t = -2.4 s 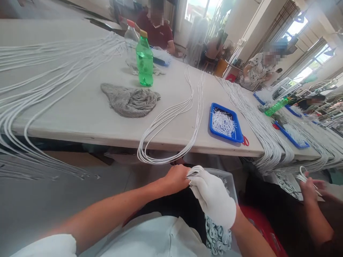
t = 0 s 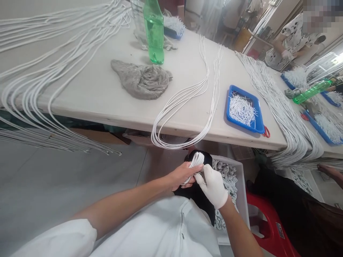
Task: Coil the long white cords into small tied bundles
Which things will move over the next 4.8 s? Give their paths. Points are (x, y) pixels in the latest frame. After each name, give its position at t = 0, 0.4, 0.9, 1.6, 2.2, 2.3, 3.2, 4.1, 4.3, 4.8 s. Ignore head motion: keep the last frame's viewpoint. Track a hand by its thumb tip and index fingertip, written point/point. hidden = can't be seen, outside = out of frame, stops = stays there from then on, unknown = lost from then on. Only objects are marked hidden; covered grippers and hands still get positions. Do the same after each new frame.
coiled white cord bundle: (193, 168) (197, 169) (196, 174) (202, 173) (201, 175) (192, 183) (195, 174) (198, 173) (198, 173) (196, 171)
left hand: (204, 164)/(197, 172) (202, 183)/(199, 178) (201, 181)/(204, 175) (202, 180)/(204, 170) (203, 185)/(205, 178) (205, 172)/(207, 171) (200, 184)/(198, 180) (202, 184)/(204, 175) (203, 182)/(202, 175) (202, 166)/(199, 174)
right hand: (197, 173)/(199, 175) (201, 176)/(201, 183) (202, 176)/(201, 179) (204, 180)/(205, 188) (201, 182)/(200, 190) (195, 185)/(195, 193) (203, 177)/(200, 176) (208, 172)/(204, 170) (208, 174)/(204, 169) (266, 132)/(267, 132)

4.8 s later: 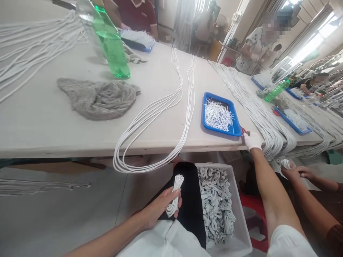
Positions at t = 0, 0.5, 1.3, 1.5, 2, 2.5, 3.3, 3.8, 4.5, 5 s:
coiled white cord bundle: (175, 195) (175, 189) (177, 201) (175, 201) (167, 201) (170, 191) (174, 195) (175, 193) (201, 197) hidden
red-handled scissors: (244, 133) (230, 173) (190, 216) (189, 214) (189, 206) (246, 137) stops
left hand: (181, 187)/(180, 197) (178, 181)/(181, 191) (181, 196)/(181, 207) (180, 196)/(179, 207) (173, 197)/(172, 206) (170, 196)/(171, 192) (175, 200)/(175, 198) (169, 194)/(174, 190) (172, 198)/(172, 189) (160, 186)/(161, 186)
right hand: (245, 134)/(247, 134) (226, 171)/(226, 171) (189, 223)/(190, 218) (188, 221)/(190, 217) (185, 208)/(188, 211) (246, 138)/(247, 140) (184, 192)/(178, 185) (186, 187)/(183, 183) (211, 201)/(209, 195) unknown

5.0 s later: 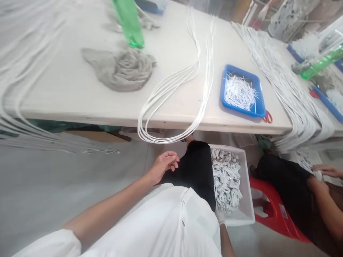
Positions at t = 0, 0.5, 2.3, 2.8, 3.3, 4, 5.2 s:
long white cord: hidden hidden (209, 136) (214, 157) (215, 152) (210, 171) (201, 182)
left hand: (176, 155)/(176, 156) (158, 143)/(160, 148) (212, 107)/(213, 114) (221, 178)/(225, 175) (225, 142)/(227, 157) (217, 177)/(217, 167) (203, 199)/(203, 185)

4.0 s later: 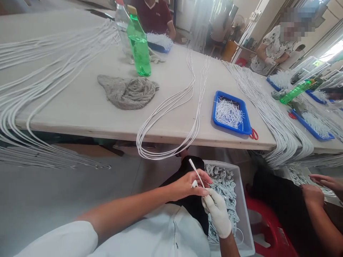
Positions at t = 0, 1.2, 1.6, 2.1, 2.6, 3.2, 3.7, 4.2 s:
long white cord: (202, 186) (193, 198) (203, 196) (216, 183) (204, 185) (189, 162) (202, 169) (193, 146)
left hand: (207, 190)/(209, 181) (195, 216)/(196, 201) (210, 206)/(200, 216) (203, 184)/(212, 198) (209, 187)/(215, 201) (200, 167)/(208, 162) (206, 178)/(214, 178) (191, 137)/(195, 133)
right hand: (205, 195)/(201, 201) (197, 198)/(193, 200) (214, 189)/(211, 187) (243, 183)/(237, 178) (223, 187)/(220, 172) (207, 193)/(204, 196) (214, 199)/(208, 192) (217, 187)/(211, 186)

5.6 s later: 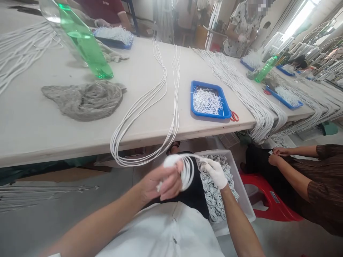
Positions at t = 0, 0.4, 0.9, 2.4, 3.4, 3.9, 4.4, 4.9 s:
long white cord: (181, 170) (178, 171) (183, 170) (179, 175) (181, 168) (176, 177) (174, 181) (170, 179)
left hand: (177, 170)/(182, 172) (173, 163)/(182, 167) (192, 180)/(192, 186) (184, 192)/(177, 195) (183, 170)/(186, 167) (183, 190)/(188, 186) (187, 189)/(186, 186) (182, 182)/(180, 181)
right hand: (199, 169)/(193, 167) (211, 165)/(206, 165) (198, 171)/(195, 162) (180, 171)/(176, 163) (182, 166)/(178, 156) (181, 169)/(173, 157) (178, 168)/(168, 160) (181, 171)/(186, 175)

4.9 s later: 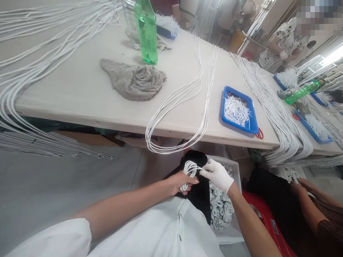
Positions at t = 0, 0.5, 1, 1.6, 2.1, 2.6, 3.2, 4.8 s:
long white cord: (189, 175) (193, 175) (192, 178) (193, 178) (195, 174) (196, 172) (188, 162) (207, 191)
left hand: (201, 182)/(196, 180) (201, 189)/(197, 184) (202, 191)/(201, 188) (201, 189)/(199, 184) (204, 182)/(195, 184) (210, 176)/(202, 175) (200, 164)/(193, 170) (207, 202)/(200, 195)
right hand: (201, 171)/(204, 176) (196, 168)/(199, 169) (197, 168)/(192, 161) (201, 162)/(198, 170) (200, 161)/(198, 169) (201, 154)/(200, 161) (229, 113)/(229, 117) (204, 170)/(206, 175)

